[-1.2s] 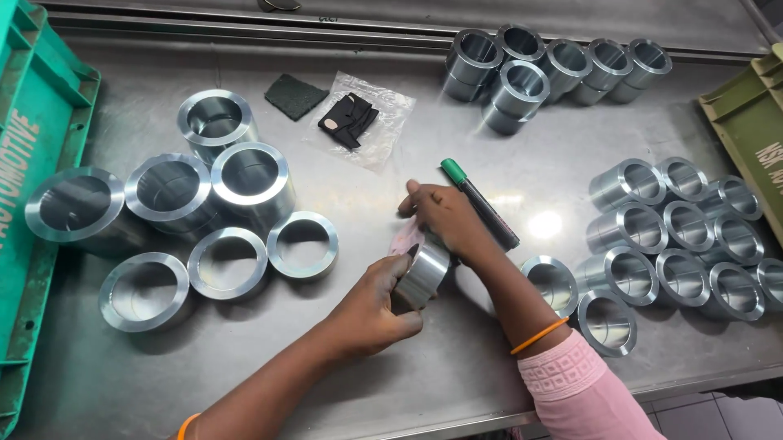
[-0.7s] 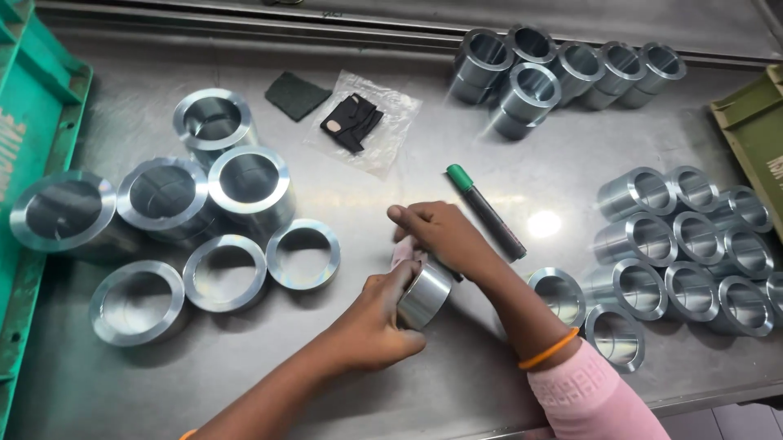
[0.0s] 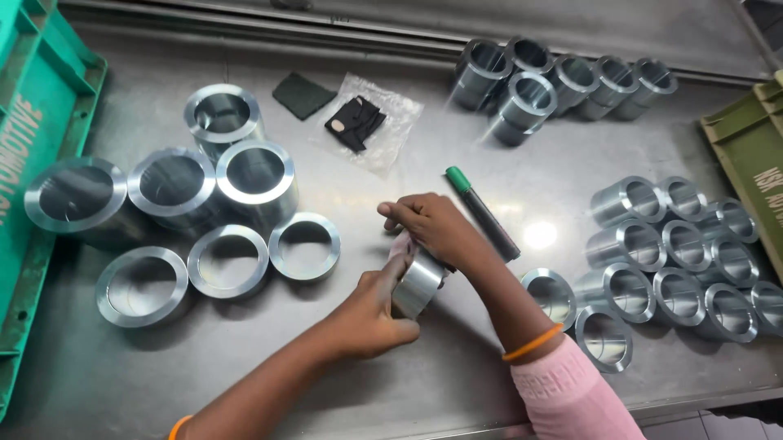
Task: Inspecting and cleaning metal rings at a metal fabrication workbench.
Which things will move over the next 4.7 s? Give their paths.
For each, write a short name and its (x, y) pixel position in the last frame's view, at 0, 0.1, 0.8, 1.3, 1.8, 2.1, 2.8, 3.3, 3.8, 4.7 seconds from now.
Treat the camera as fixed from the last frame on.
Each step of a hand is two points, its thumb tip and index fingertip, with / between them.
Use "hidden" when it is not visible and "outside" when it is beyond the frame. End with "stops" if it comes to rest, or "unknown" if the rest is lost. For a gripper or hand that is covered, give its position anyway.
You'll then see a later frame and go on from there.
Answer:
shiny steel ring: (418, 284) (419, 278) (428, 284) (419, 276) (416, 281) (414, 285) (417, 287) (404, 236) (413, 245) (371, 218)
left hand: (418, 319)/(419, 258) (423, 321)/(418, 259) (420, 323)/(426, 268) (422, 318)/(419, 246) (402, 327)/(416, 285) (413, 332)/(419, 259) (413, 323)/(424, 276) (414, 277)/(417, 261) (423, 289)/(416, 265) (323, 207)/(358, 210)
right hand: (381, 215)/(388, 222) (381, 202)/(396, 223) (391, 215)/(394, 230) (392, 200)/(401, 223) (364, 245)/(372, 230) (377, 210)/(386, 227) (384, 233)/(385, 219) (438, 203)/(422, 196) (401, 239)/(398, 227) (409, 214)/(381, 216)

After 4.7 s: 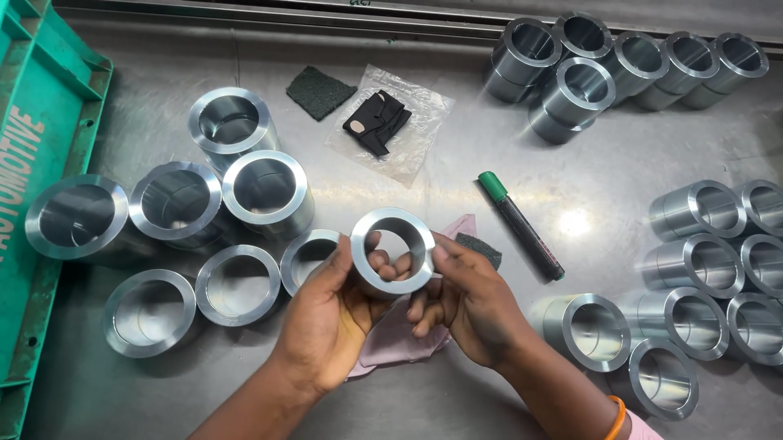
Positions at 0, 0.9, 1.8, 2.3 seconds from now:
shiny steel ring: (393, 252) (362, 271) (353, 298) (326, 283)
left hand: (337, 240)/(377, 242) (289, 232)/(383, 233) (307, 266)/(346, 199) (276, 244)/(342, 195)
right hand: (437, 250)/(405, 245) (390, 334)/(371, 294) (458, 426)/(393, 333) (483, 351)/(420, 306)

